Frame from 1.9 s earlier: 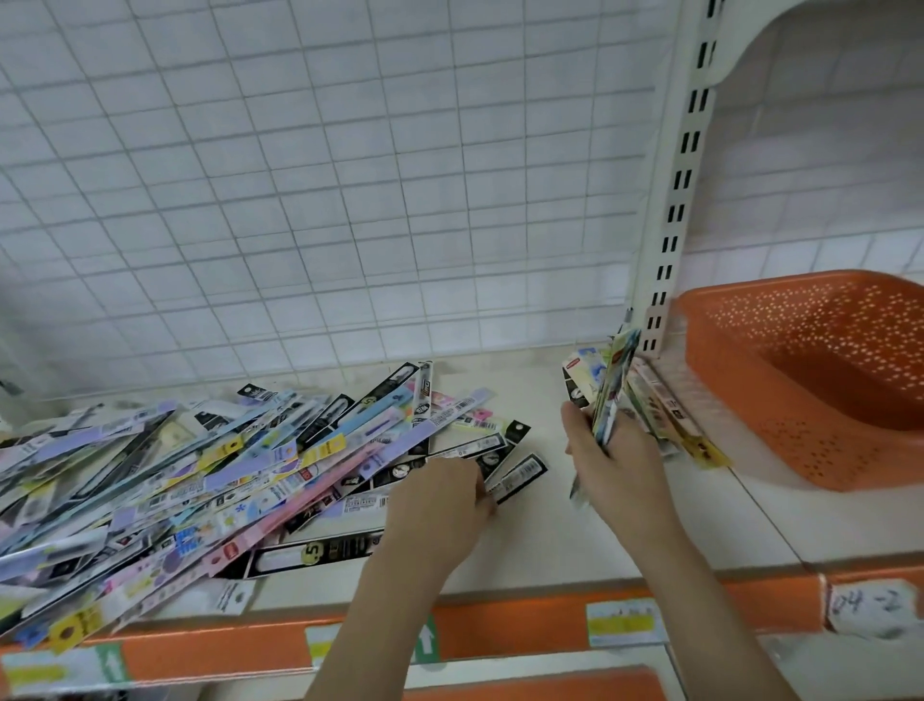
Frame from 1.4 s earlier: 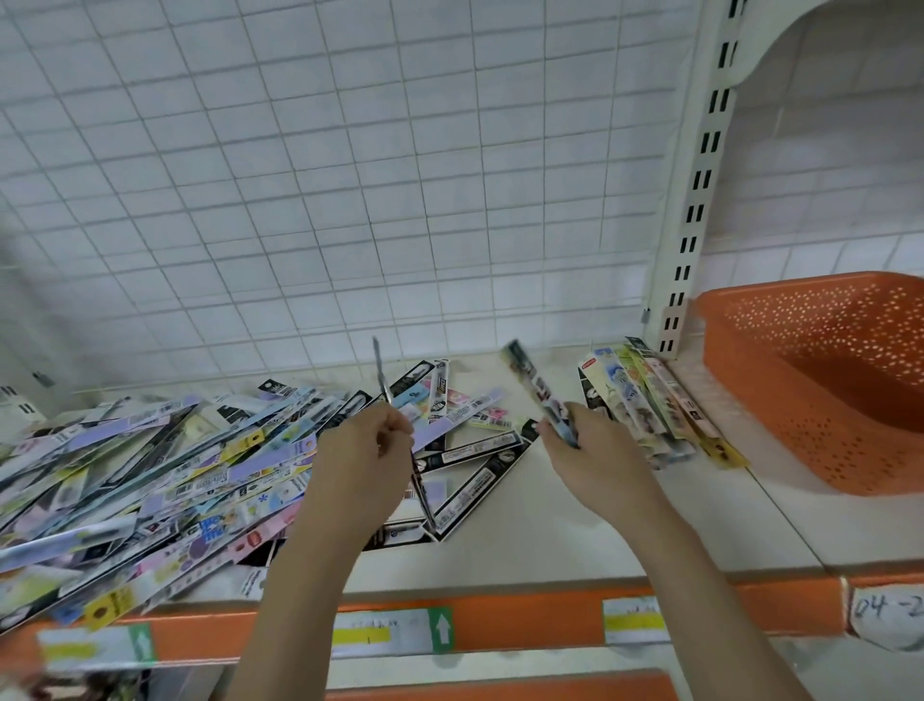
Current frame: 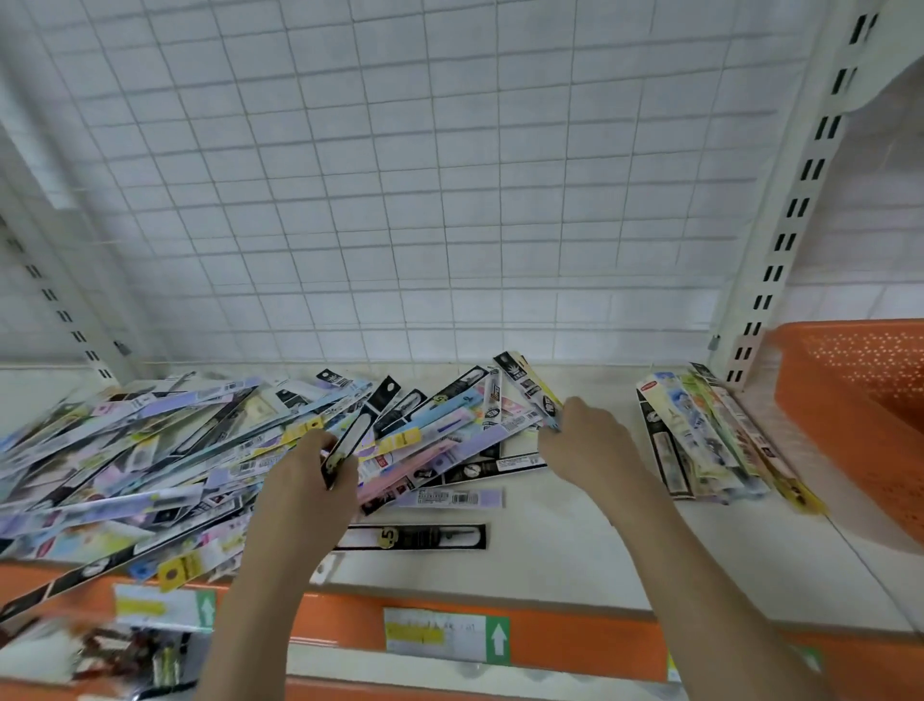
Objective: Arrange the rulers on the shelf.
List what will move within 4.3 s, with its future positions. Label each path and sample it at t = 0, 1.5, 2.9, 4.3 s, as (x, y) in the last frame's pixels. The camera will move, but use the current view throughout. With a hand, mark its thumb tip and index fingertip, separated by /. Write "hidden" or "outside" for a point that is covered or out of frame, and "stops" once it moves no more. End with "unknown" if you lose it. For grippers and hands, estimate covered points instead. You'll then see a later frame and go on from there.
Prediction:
bunch of black and multicolored ruler packs: (549, 408) (539, 398) (554, 383) (458, 426)
bunch of pink, black and pastel ruler packs: (354, 437) (374, 483) (371, 437) (274, 440)
left hand: (347, 450)/(334, 435) (373, 477)/(367, 498) (372, 426)/(360, 373) (273, 443)/(279, 459)
right hand: (547, 424)/(560, 426) (528, 403)/(549, 421) (555, 396)/(564, 416) (460, 441)/(470, 429)

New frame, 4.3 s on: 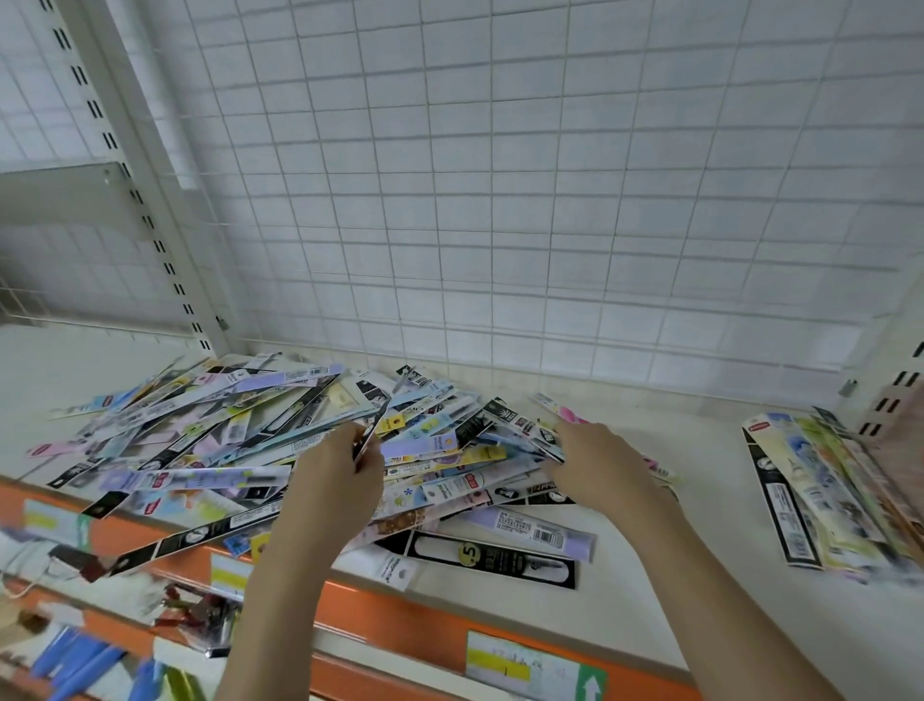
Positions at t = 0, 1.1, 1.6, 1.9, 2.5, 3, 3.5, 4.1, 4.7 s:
bunch of black and multicolored ruler packs: (544, 444) (543, 448) (548, 442) (597, 430) (574, 413) (531, 431) (582, 393) (638, 420) (619, 457)
bunch of pink, black and pastel ruler packs: (368, 437) (389, 474) (373, 478) (389, 446) (397, 423) (392, 376) (409, 350) (414, 393) (445, 428)
left hand: (367, 440)/(371, 456) (413, 488)/(393, 482) (393, 490)/(375, 495) (379, 461)/(388, 458) (379, 431)/(372, 450) (394, 381)/(379, 404) (416, 348)/(402, 380) (419, 390)/(429, 402) (463, 442)/(455, 463)
right hand: (547, 461)/(557, 449) (537, 456)/(550, 448) (536, 452)/(564, 460) (576, 431)/(612, 455) (558, 422)/(580, 419) (523, 444)/(527, 438) (557, 399)/(583, 420) (614, 423)/(616, 442) (597, 468)/(624, 480)

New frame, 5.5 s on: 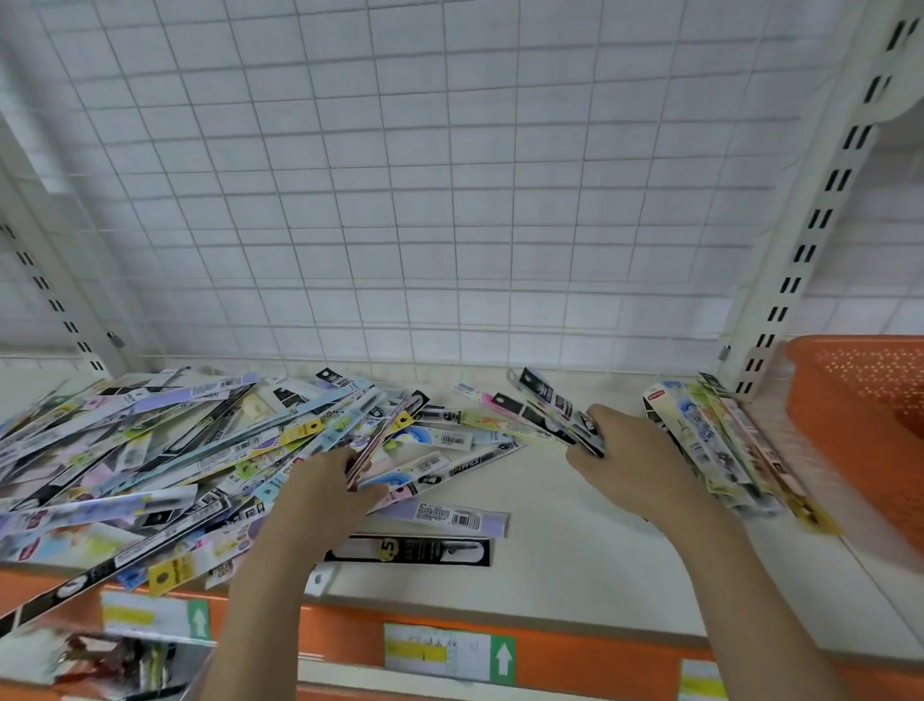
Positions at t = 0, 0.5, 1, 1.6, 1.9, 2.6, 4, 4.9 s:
bunch of black and multicolored ruler packs: (582, 428) (547, 405) (511, 405) (564, 388) (558, 389) (569, 364) (524, 406) (574, 392)
bunch of pink, black and pastel ruler packs: (368, 451) (326, 453) (308, 451) (332, 441) (324, 441) (339, 440) (330, 441) (359, 463)
left hand: (387, 475)/(363, 486) (332, 463)/(314, 493) (312, 463)/(298, 493) (330, 451)/(317, 480) (326, 451)/(309, 482) (340, 447)/(328, 475) (329, 453)/(315, 481) (343, 470)/(330, 503)
right hand: (570, 439)/(599, 448) (541, 418)/(554, 424) (512, 418)/(521, 408) (552, 405)/(554, 407) (546, 411)/(546, 408) (534, 387)/(555, 377) (531, 444)/(538, 427) (552, 413)/(569, 418)

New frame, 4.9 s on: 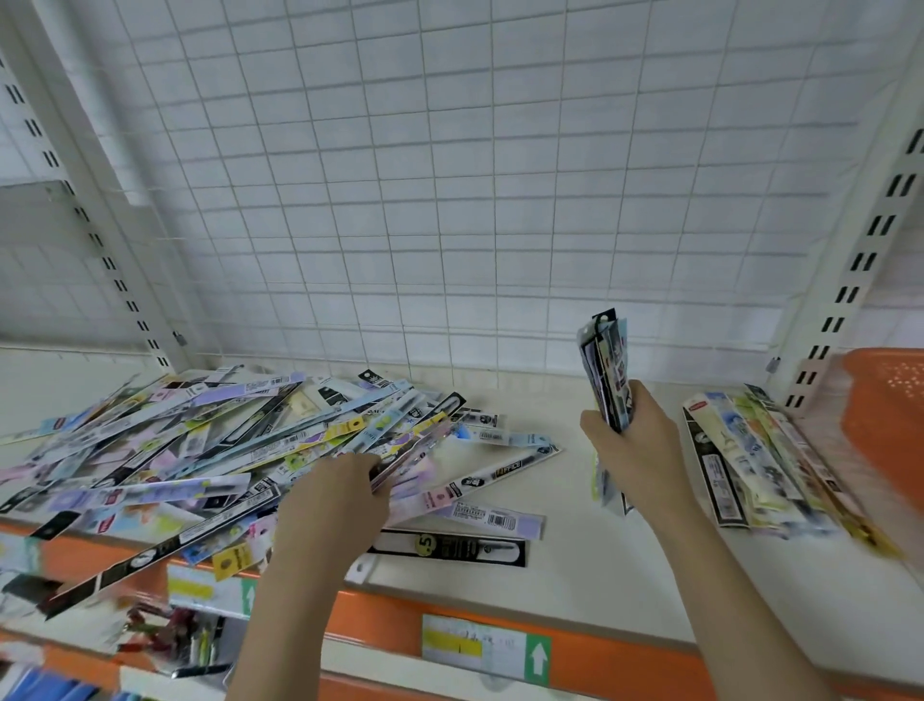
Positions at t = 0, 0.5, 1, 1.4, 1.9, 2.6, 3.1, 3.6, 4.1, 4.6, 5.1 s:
bunch of black and multicolored ruler packs: (612, 399) (622, 403) (645, 391) (764, 397) (764, 426) (691, 468) (719, 450) stops
bunch of pink, black and pastel ruler packs: (400, 460) (416, 426) (482, 382) (626, 415) (665, 453) (643, 451) stops
bunch of ruler packs with pink-topped front pack: hidden hidden (357, 526) (357, 526) (357, 526) (357, 526) (357, 526) (357, 526) (357, 526) (408, 512) (455, 457)
bunch of ruler packs with yellow-topped front pack: hidden hidden (320, 509) (320, 509) (320, 509) (320, 509) (320, 509) (320, 509) (320, 509) (320, 509) (330, 490)
left hand: (385, 465)/(373, 495) (427, 436)/(415, 440) (514, 393)/(512, 381) (647, 393)/(656, 409) (690, 404)/(671, 429) (500, 417)/(510, 424) (391, 447)/(399, 447) (298, 443)/(307, 450) (251, 452)/(261, 454) (249, 454)/(254, 463) (334, 507)/(323, 504)
right hand: (591, 418)/(608, 424) (601, 419)/(613, 417) (629, 402)/(657, 434) (743, 402)/(775, 391) (740, 422)/(747, 412) (663, 422)/(706, 392) (636, 431)/(648, 417) (484, 454)/(483, 441) (375, 500)/(379, 491) (431, 477)/(418, 460) (441, 451)/(438, 421)

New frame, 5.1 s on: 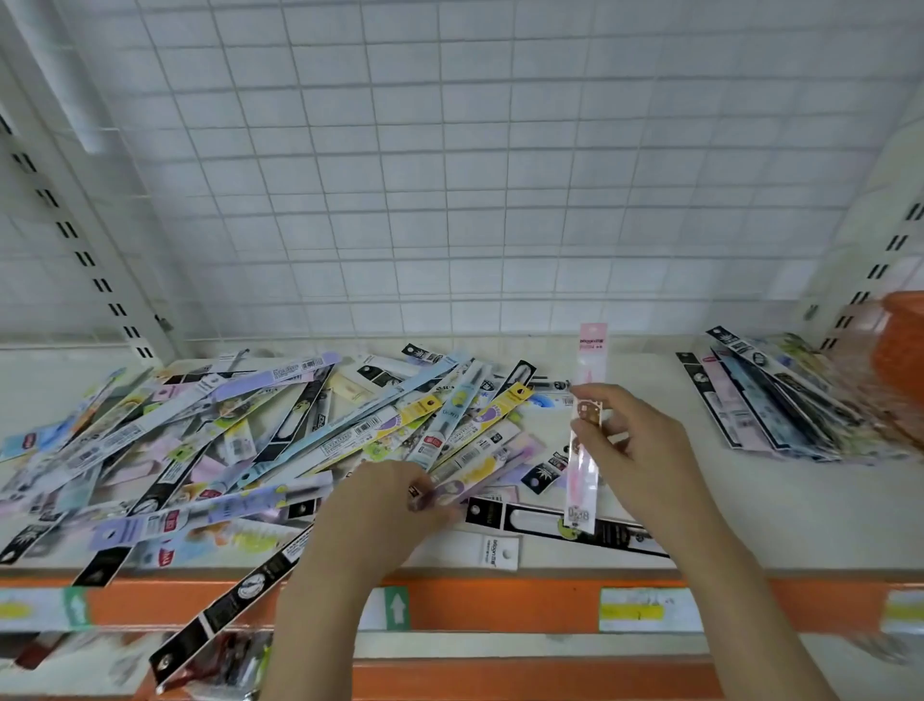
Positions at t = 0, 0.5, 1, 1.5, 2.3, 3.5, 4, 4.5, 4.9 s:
bunch of ruler packs with pink-topped front pack: (586, 426) (583, 401) (585, 406) (587, 397) (616, 421) (627, 378) (531, 393) (471, 473) (480, 421)
bunch of ruler packs with yellow-topped front pack: (448, 477) (448, 452) (423, 445) (396, 412) (365, 377) (364, 377) (275, 383) (284, 394) (250, 385)
left hand: (463, 495)/(439, 493) (414, 450)/(418, 471) (381, 442)/(431, 410) (411, 430)/(415, 384) (370, 398)/(383, 422) (382, 408)/(385, 408) (296, 387)/(294, 444) (290, 413)/(300, 438) (257, 395)/(289, 398)
right hand: (574, 422)/(564, 391) (578, 409)/(567, 383) (578, 418)/(567, 406) (585, 406)/(570, 390) (609, 419)/(619, 445) (592, 390)/(592, 391) (513, 399)/(522, 416) (447, 511)/(477, 494) (460, 429)/(469, 423)

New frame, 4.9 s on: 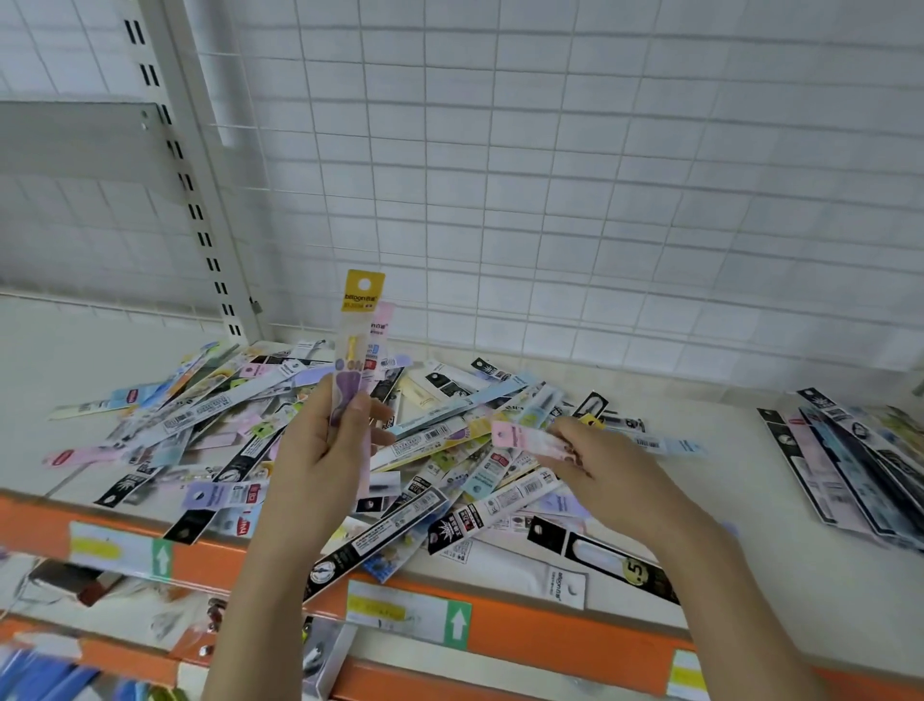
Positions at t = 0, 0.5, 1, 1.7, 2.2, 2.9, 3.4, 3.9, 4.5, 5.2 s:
bunch of ruler packs with pink-topped front pack: (553, 448) (637, 398) (703, 439) (655, 504) (691, 471) (637, 491) (745, 468) (754, 461) (619, 448) (660, 432)
bunch of ruler packs with yellow-topped front pack: (351, 379) (411, 410) (543, 464) (516, 402) (485, 387) (450, 411) (523, 407) (573, 417) (448, 368) (518, 404)
wide black ruler pack marked 5: (624, 567) (624, 567) (624, 567) (624, 567) (624, 567) (641, 521) (733, 493) (741, 488) (618, 462) (638, 433)
lavender ruler pack with barcode: (658, 527) (658, 527) (658, 527) (604, 512) (678, 465) hidden hidden hidden hidden hidden
left hand: (358, 389)/(385, 396) (442, 426)/(402, 455) (543, 474)/(511, 462) (486, 430)/(491, 456) (515, 416)/(498, 449) (461, 426)/(438, 462) (512, 414)/(501, 441) (576, 424)/(547, 438) (458, 369)/(439, 410) (509, 420)/(488, 435)
right hand: (535, 453)/(543, 448) (618, 404)/(621, 434) (679, 448)/(714, 477) (634, 517)/(676, 541) (682, 480)/(685, 477) (619, 498)/(628, 500) (730, 461)/(732, 420) (741, 459)/(733, 453) (610, 465)/(610, 471) (660, 442)/(672, 442)

